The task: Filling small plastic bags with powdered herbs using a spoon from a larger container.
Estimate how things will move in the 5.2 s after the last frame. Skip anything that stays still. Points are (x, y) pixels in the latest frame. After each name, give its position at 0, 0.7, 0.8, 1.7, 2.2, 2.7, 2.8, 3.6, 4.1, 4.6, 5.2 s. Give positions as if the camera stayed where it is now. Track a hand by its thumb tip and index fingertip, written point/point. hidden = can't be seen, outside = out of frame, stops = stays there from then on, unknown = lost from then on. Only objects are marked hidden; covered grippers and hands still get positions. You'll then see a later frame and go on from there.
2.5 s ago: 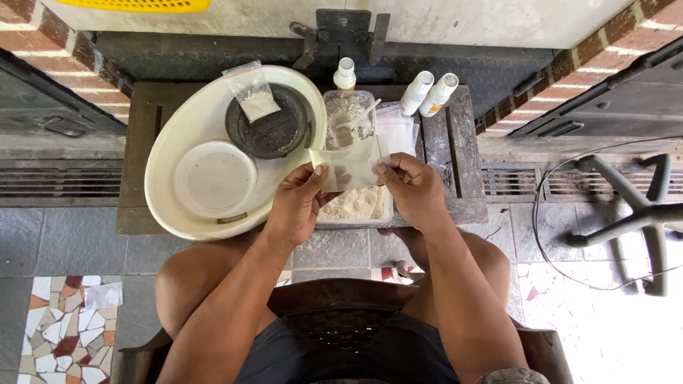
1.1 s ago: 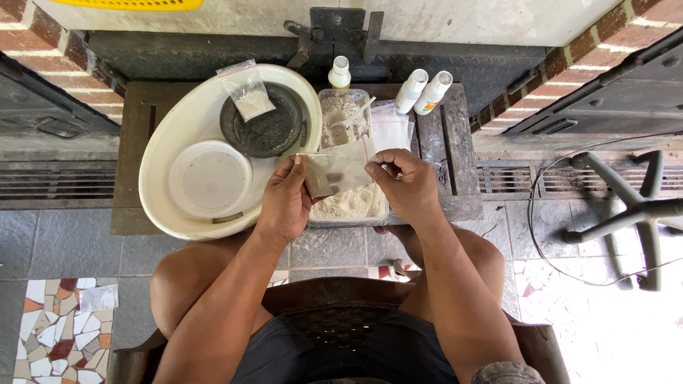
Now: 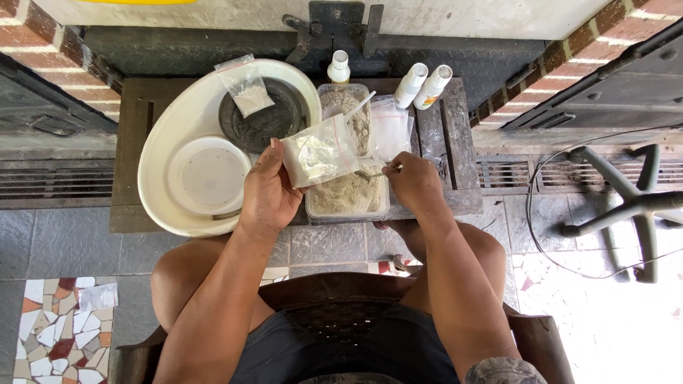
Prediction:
small clear zip bag: (319, 153) (314, 159) (313, 160) (315, 160) (316, 159) (325, 168) (325, 168) (326, 167) (330, 167) (304, 144) (304, 146)
metal spoon: (379, 173) (365, 168) (366, 168) (381, 161) (423, 147) (417, 147) (415, 147) (379, 155) (378, 155) (413, 143) (367, 162)
left hand: (276, 143)/(292, 145) (276, 137)/(293, 145) (275, 136)/(292, 145) (274, 137)/(295, 147) (276, 139)/(292, 150) (287, 143)/(298, 155) (286, 144)/(299, 153) (288, 146)/(316, 152) (293, 144)/(318, 150) (256, 135)/(286, 136) (254, 133)/(286, 135)
right hand: (387, 170)/(391, 168) (374, 158)/(370, 155) (374, 158)/(372, 157) (398, 149)/(391, 152) (473, 131)/(454, 135) (462, 129)/(442, 136) (458, 130)/(439, 137) (410, 148)/(394, 153) (410, 150)/(396, 154) (465, 133)/(442, 134) (390, 153)/(379, 155)

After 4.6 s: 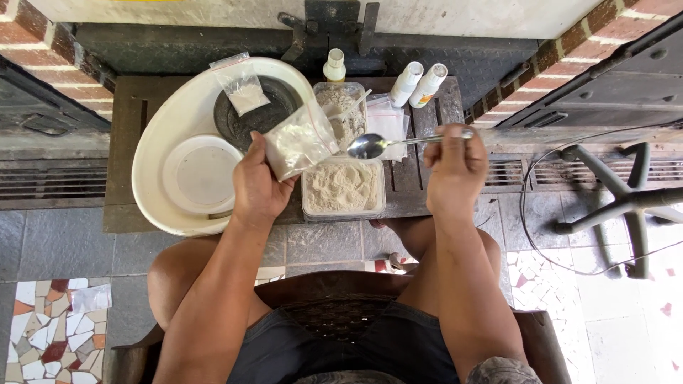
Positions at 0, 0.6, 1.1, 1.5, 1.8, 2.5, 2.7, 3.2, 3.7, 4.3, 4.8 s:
small clear zip bag: (300, 142) (300, 143) (304, 145) (304, 147) (306, 152) (322, 166) (326, 168) (327, 166) (304, 151) (321, 159) (343, 138)
metal spoon: (409, 141) (363, 160) (358, 163) (369, 158) (407, 148) (408, 145) (389, 148) (374, 149) (385, 152) (379, 171) hidden
left hand: (252, 133)/(282, 133) (250, 131)/(282, 133) (255, 131)/(284, 138) (256, 131)/(284, 138) (263, 139)/(286, 144) (286, 146)/(301, 146) (291, 143)/(308, 150) (287, 139)/(313, 149) (260, 130)/(287, 136) (275, 138)/(300, 143) (278, 145)/(318, 153)
right hand: (460, 131)/(437, 131) (386, 151)/(375, 152) (375, 154)/(366, 158) (393, 146)/(380, 151) (445, 130)/(426, 136) (453, 127)/(433, 133) (428, 134)/(409, 139) (403, 141)/(391, 146) (411, 137)/(399, 146) (363, 155)/(363, 139) (356, 150)/(359, 151)

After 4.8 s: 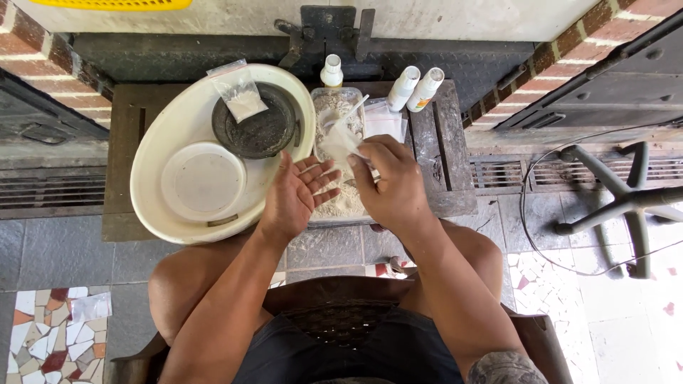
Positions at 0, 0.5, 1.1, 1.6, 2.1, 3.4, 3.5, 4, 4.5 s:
small clear zip bag: (341, 145) (339, 165) (311, 151) (315, 155) (328, 169) (315, 162) (315, 163) (315, 163) (321, 166)
metal spoon: hidden hidden (371, 178) (357, 173) (366, 169) (361, 170) (361, 170) (381, 162) (417, 152)
left hand: (277, 152)/(317, 159) (299, 157)/(326, 155) (259, 139)/(295, 140) (274, 144)/(295, 141) (300, 155)/(306, 156) (286, 151)/(292, 150) (286, 150)/(293, 149) (285, 149)/(293, 149) (292, 152)/(296, 152)
right hand: (355, 156)/(357, 158) (363, 154)/(360, 160) (383, 166)/(388, 168) (364, 165)/(359, 167) (365, 164)/(359, 163) (371, 156)/(363, 157) (372, 156)/(364, 159) (406, 142)/(390, 145) (468, 129)/(447, 132)

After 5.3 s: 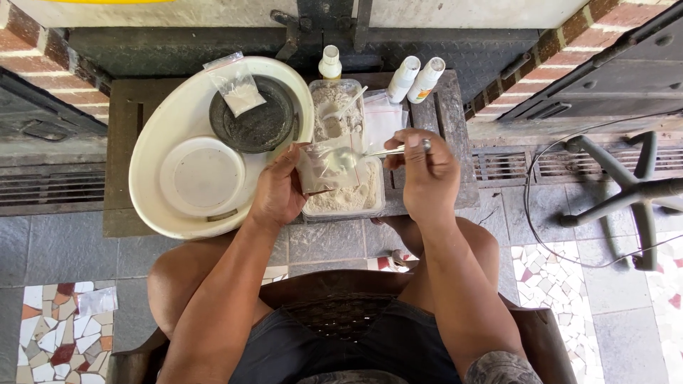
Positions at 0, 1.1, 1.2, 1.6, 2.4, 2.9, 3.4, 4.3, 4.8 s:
small clear zip bag: (327, 165) (317, 152) (317, 153) (316, 155) (318, 156) (325, 162) (328, 166) (319, 153) (321, 154)
metal spoon: (383, 153) (375, 161) (375, 158) (369, 160) (411, 146) (413, 143) (384, 153) (382, 156) (363, 176)
left hand: (292, 151)/(307, 151) (286, 142)/(291, 144) (284, 143)/(289, 145) (286, 141)/(289, 143) (288, 141)/(292, 146) (295, 146)/(301, 149) (299, 146)/(309, 150) (280, 141)/(291, 145) (281, 139)/(292, 142)
right hand: (417, 136)/(397, 138) (386, 144)/(382, 145) (389, 142)/(383, 144) (389, 142)/(380, 146) (458, 125)/(439, 127) (458, 123)/(441, 124) (417, 139)/(400, 140) (405, 136)/(394, 140) (369, 146)/(369, 130)

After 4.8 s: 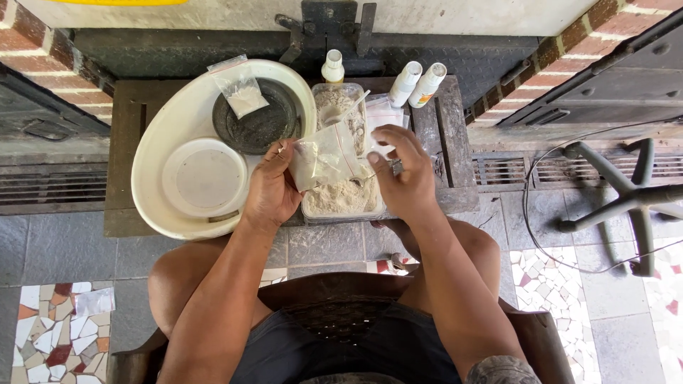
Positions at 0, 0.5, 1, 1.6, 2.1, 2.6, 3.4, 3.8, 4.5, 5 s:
small clear zip bag: (324, 157) (330, 161) (355, 151) (338, 159) (335, 165) (327, 174) (319, 168) (317, 166) stops
metal spoon: (374, 175) (374, 175) (374, 175) hidden hidden hidden (374, 174) (363, 172) (348, 176) (350, 178)
left hand: (285, 141)/(296, 144) (296, 145)/(308, 146) (310, 161)/(341, 175) (300, 155)/(313, 152) (295, 145)/(314, 147) (302, 143)/(308, 159) (300, 151)/(297, 158) (297, 150)/(295, 155) (290, 150)/(290, 154) (289, 148)/(288, 151)
right hand: (372, 149)/(372, 133) (352, 159)/(359, 163) (365, 158)/(366, 162) (365, 156)/(370, 157) (355, 169)/(357, 159) (350, 189)/(340, 182) (388, 154)/(413, 142) (367, 158)/(366, 155) (346, 171)/(341, 169) (351, 171)/(344, 172)

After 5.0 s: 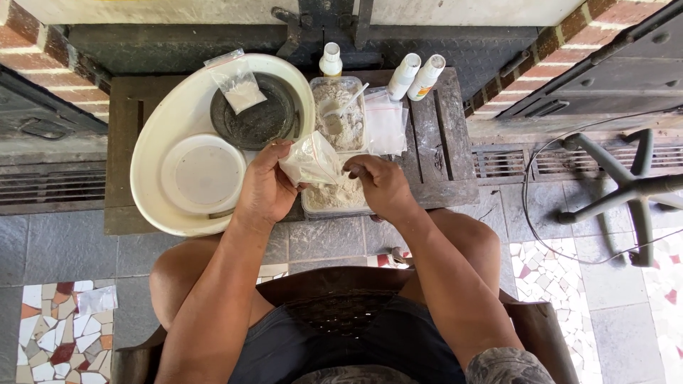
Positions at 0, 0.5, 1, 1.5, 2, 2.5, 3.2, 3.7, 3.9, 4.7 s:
small clear zip bag: (312, 160) (315, 163) (315, 163) (314, 164) (315, 164) (318, 163) (325, 165) (329, 155) (325, 156) (307, 149)
metal spoon: (350, 173) (369, 163) (377, 163) (379, 154) (380, 156) (410, 143) (411, 145) (363, 153) (388, 150) (357, 169)
left hand: (288, 144)/(288, 146) (290, 146)/(291, 149) (290, 146)/(293, 150) (291, 146)/(293, 149) (291, 146)/(293, 149) (293, 146)/(294, 148) (299, 151)/(300, 153) (294, 139)/(309, 146) (289, 139)/(306, 146) (272, 134)/(289, 142)
right hand: (351, 165)/(344, 167) (377, 152)/(368, 152) (382, 150)/(377, 148) (386, 144)/(381, 140) (397, 137)/(390, 136) (448, 119)/(430, 117) (457, 122)/(438, 119) (388, 160)/(377, 155) (434, 148)/(413, 140) (375, 148)/(365, 151)

